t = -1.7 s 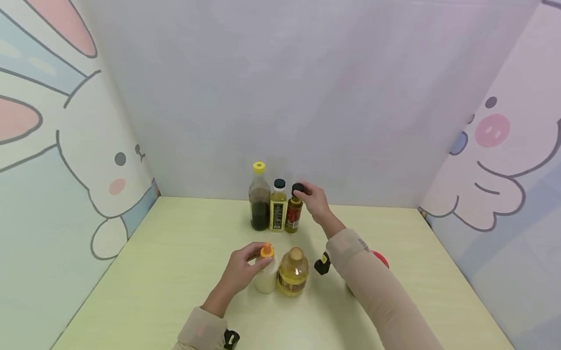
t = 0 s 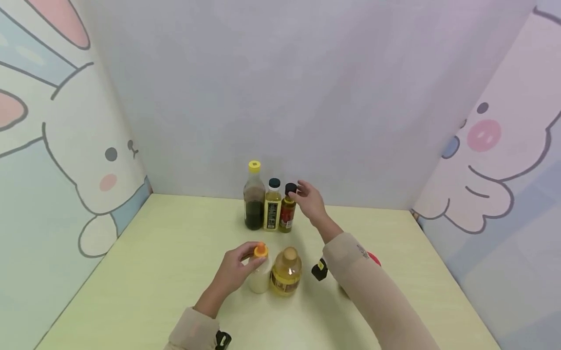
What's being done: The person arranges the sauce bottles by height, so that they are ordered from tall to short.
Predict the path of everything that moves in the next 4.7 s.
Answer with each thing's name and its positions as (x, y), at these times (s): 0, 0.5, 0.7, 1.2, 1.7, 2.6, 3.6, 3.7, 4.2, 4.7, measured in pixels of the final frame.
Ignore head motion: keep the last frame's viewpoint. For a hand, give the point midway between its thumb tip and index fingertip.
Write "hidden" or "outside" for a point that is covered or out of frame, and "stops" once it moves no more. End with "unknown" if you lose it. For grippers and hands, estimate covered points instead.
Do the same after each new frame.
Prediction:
peanut butter jar with red lid: (368, 265) (368, 265) (368, 265) (368, 265) (368, 265) (368, 265) (359, 275) stops
left hand: (264, 255) (264, 255) (264, 255) (263, 255) (263, 254) (263, 255) (263, 254) (263, 254) (262, 253) (261, 244)
right hand: (294, 186) (302, 190) (311, 195) (329, 208) (342, 221) (361, 244) (366, 264) stops

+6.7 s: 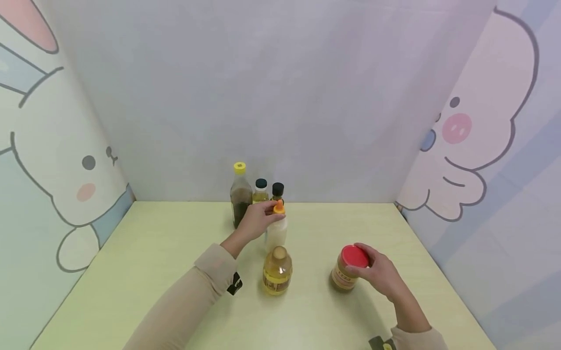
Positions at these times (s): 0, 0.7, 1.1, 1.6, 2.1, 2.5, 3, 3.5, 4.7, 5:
white squeeze bottle with orange cap: (277, 229) (291, 233) (294, 228) (294, 220) (293, 216) stops
left hand: (282, 211) (299, 212) (304, 208) (303, 201) (302, 197) (301, 197) (298, 198) (295, 197) (289, 244) (286, 253)

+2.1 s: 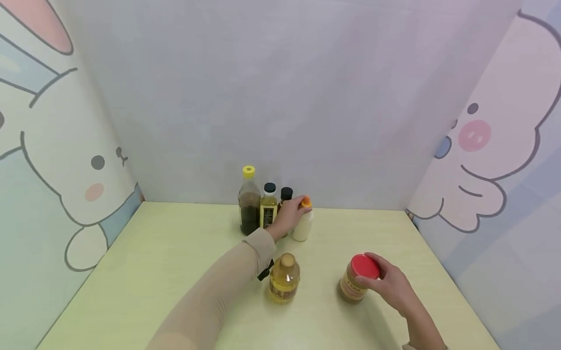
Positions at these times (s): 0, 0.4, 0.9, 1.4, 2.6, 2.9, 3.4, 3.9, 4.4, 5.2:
left hand: (311, 203) (310, 203) (307, 204) (304, 203) (298, 252) (295, 261) (290, 265) (290, 266) (292, 266) (298, 259)

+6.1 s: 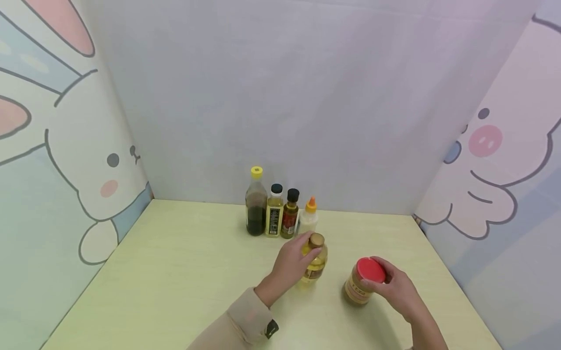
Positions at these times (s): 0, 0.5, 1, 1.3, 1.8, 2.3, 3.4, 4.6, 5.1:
round oil bottle with gold cap: (314, 260) (323, 249) (328, 242) (329, 239) (331, 231) stops
peanut butter jar with red lid: (363, 281) (362, 280) (363, 280) (362, 281) (363, 281) (363, 281) (362, 281) (359, 247) (356, 237)
left hand: (320, 243) (330, 234) (335, 225) (337, 222) (340, 216) (342, 214) (338, 212) stops

